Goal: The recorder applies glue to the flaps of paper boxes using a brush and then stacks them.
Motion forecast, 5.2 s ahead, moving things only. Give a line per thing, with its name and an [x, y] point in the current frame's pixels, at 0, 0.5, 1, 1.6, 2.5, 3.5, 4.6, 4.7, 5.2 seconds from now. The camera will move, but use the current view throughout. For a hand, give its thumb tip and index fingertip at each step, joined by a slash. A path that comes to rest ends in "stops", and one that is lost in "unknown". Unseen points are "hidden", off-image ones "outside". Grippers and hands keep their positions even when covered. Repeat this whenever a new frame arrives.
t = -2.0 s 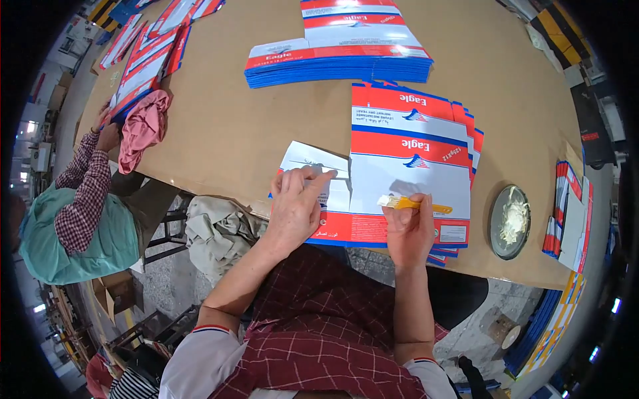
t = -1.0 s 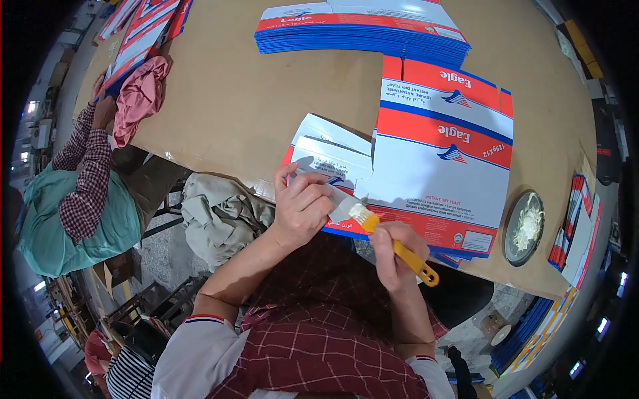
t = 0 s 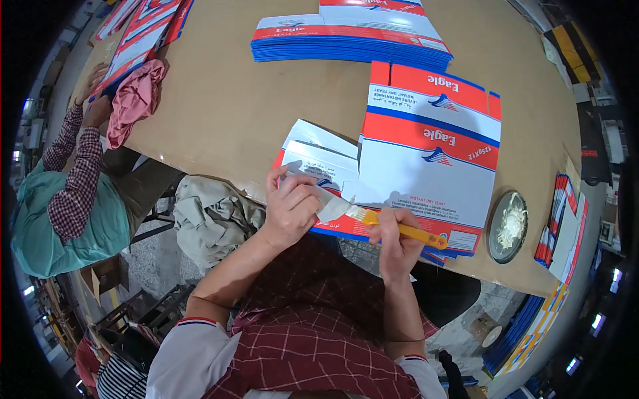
yellow glue brush: [397, 226] [401, 210] [397, 205] [392, 204] [398, 220] [384, 182] [462, 232] [471, 239] [448, 236]
left hand: [311, 205]/[311, 207] [311, 204]/[311, 208] [312, 203]/[312, 207] [312, 202]/[311, 206] [309, 201]/[311, 203] [282, 166]/[283, 144] [320, 66]/[313, 29] [314, 53]/[316, 32] [286, 47]/[281, 38]
right hand: [383, 211]/[379, 223] [399, 200]/[381, 206] [402, 194]/[385, 208] [385, 193]/[374, 204] [389, 213]/[383, 211] [381, 173]/[371, 174] [476, 235]/[463, 222] [481, 243]/[470, 231] [465, 232]/[446, 225]

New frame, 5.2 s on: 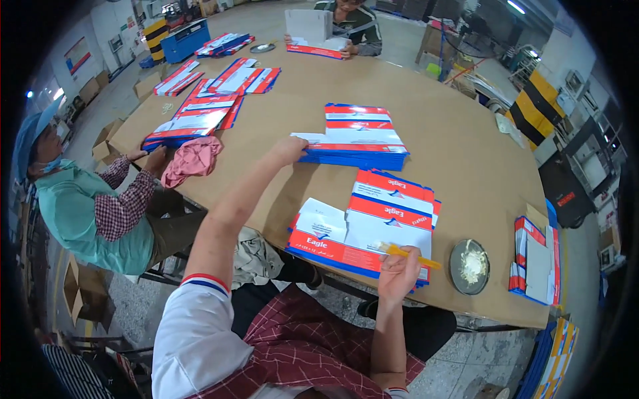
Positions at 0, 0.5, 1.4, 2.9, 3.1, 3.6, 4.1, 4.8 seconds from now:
yellow glue brush: [410, 256] [411, 262] [384, 247] [362, 257] [370, 256] [395, 253] [392, 239] [391, 242]
flat Eagle carton: [357, 131] [390, 210] [379, 211] [378, 215] [385, 216] [381, 224] stops
left hand: [307, 154]/[304, 148] [296, 225]/[311, 209] [309, 241]/[319, 233] [314, 250]/[316, 246] [323, 249]/[323, 244] [326, 245]/[326, 237] [337, 249]/[338, 229] [331, 218]/[332, 200]
right hand: [421, 251]/[407, 249] [423, 259]/[407, 256] [388, 242]/[381, 243] [356, 253]/[356, 255] [364, 251]/[366, 259] [398, 245]/[393, 249] [397, 235]/[394, 236] [396, 236]/[391, 237]

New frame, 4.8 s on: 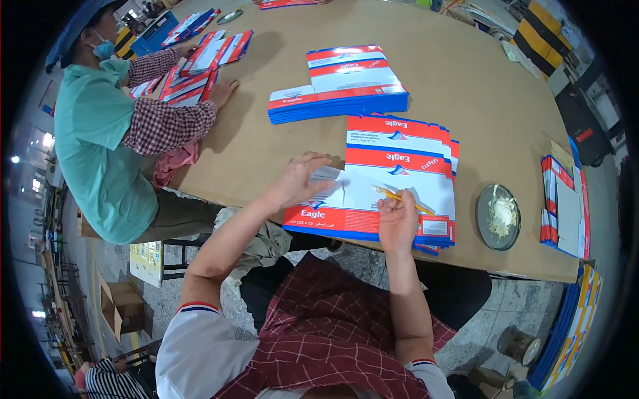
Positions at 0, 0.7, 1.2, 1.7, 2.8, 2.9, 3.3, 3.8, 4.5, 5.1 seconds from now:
yellow glue brush: [403, 200] [390, 210] [373, 209] [396, 198] [444, 236] [402, 209] [394, 198] [393, 199] [387, 198] [388, 198]
flat Eagle carton: [349, 77] [349, 77] [349, 77] [349, 77] [390, 166] [383, 180] stops
left hand: [330, 183]/[328, 162] [306, 213]/[314, 211] [309, 217]/[315, 215] [331, 214]/[334, 202] [297, 211]/[304, 190] [306, 229]/[311, 209] [323, 205]/[325, 187] [331, 204]/[327, 187] [326, 205]/[326, 185] [334, 205]/[331, 187]
right hand: [409, 192]/[403, 195] [386, 202]/[375, 215] [366, 200]/[355, 220] [408, 195]/[390, 195] [432, 232]/[440, 232] [402, 209]/[403, 207] [404, 195]/[397, 195] stops

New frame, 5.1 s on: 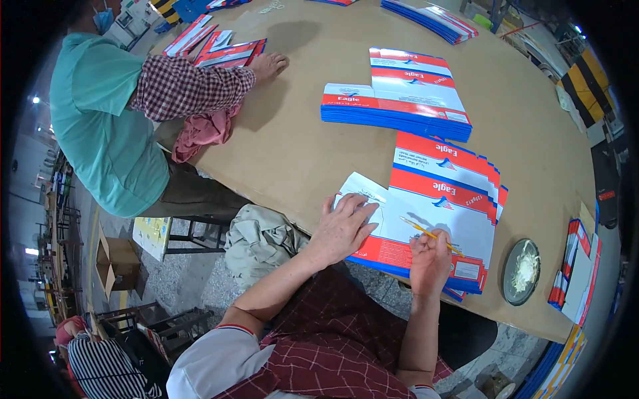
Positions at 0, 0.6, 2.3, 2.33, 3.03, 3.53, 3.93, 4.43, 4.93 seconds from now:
yellow glue brush: [430, 234] [429, 239] [409, 260] [411, 259] [418, 247] [417, 243] [438, 241] [445, 242] [455, 250]
left hand: [371, 227]/[372, 206] [357, 226]/[363, 215] [339, 233]/[349, 236] [339, 234]/[349, 236] [340, 234]/[349, 235] [342, 234]/[349, 236] [359, 238]/[372, 225] [381, 159]/[385, 125] [341, 100]/[349, 91]
right hand: [445, 235]/[438, 235] [436, 235]/[433, 236] [400, 254]/[402, 258] [404, 254]/[404, 259] [419, 239]/[412, 247] [416, 236]/[408, 245] [451, 240]/[444, 237] [462, 244]/[455, 240] [471, 250]/[463, 246]

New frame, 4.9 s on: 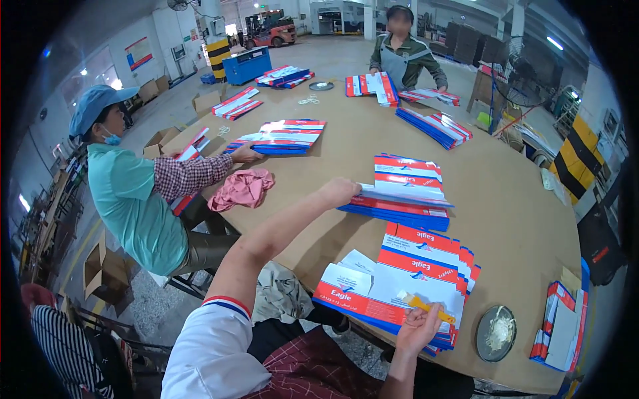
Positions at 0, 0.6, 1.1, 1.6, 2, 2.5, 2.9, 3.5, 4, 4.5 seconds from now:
yellow glue brush: [426, 307] [407, 300] [408, 301] [407, 305] [396, 315] [383, 321] [383, 325] [392, 312] [400, 309] [398, 308]
flat Eagle carton: [404, 185] [412, 287] [414, 287] [412, 283] [412, 284] [412, 286] stops
left hand: [349, 195]/[356, 189] [331, 321]/[338, 302] [348, 294]/[361, 280] [342, 295]/[357, 282] [337, 300]/[340, 299] stops
right hand: [439, 306]/[433, 305] [412, 298]/[412, 295] [413, 300]/[411, 300] [416, 306]/[415, 303] [392, 310]/[395, 311] [378, 317]/[384, 320] [372, 319]/[379, 318] [386, 312]/[386, 311] [396, 308]/[395, 308] [400, 305]/[395, 305]

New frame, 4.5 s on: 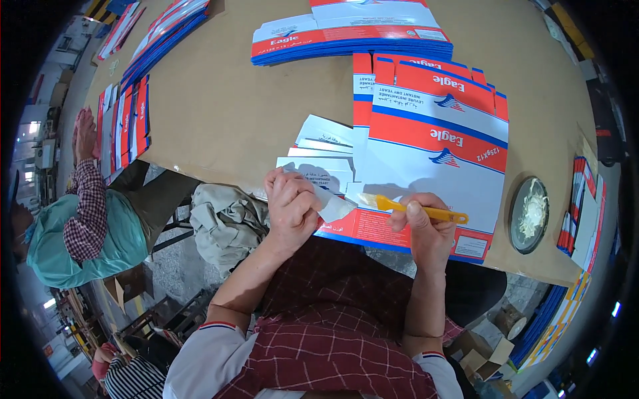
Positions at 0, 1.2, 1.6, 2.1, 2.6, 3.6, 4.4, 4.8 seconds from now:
yellow glue brush: [412, 208] [471, 207] [470, 210] [450, 211] [488, 282] [424, 202] [385, 227] [389, 231]
flat Eagle carton: [367, 16] [367, 16] [365, 0] [360, 4] [481, 145] [416, 156] stops
left hand: [314, 202]/[314, 204] [292, 43]/[290, 24] [286, 62]/[284, 54] [261, 51]/[262, 42] [277, 191]/[305, 170] [309, 196]/[323, 184] [312, 207]/[316, 211] [311, 207]/[316, 209]
right hand: [414, 206]/[406, 203] [492, 210]/[481, 206] [488, 215]/[479, 212] [462, 201]/[444, 197] [507, 285]/[498, 279] [427, 203]/[420, 199] [374, 224]/[384, 226] [371, 227]/[381, 227]

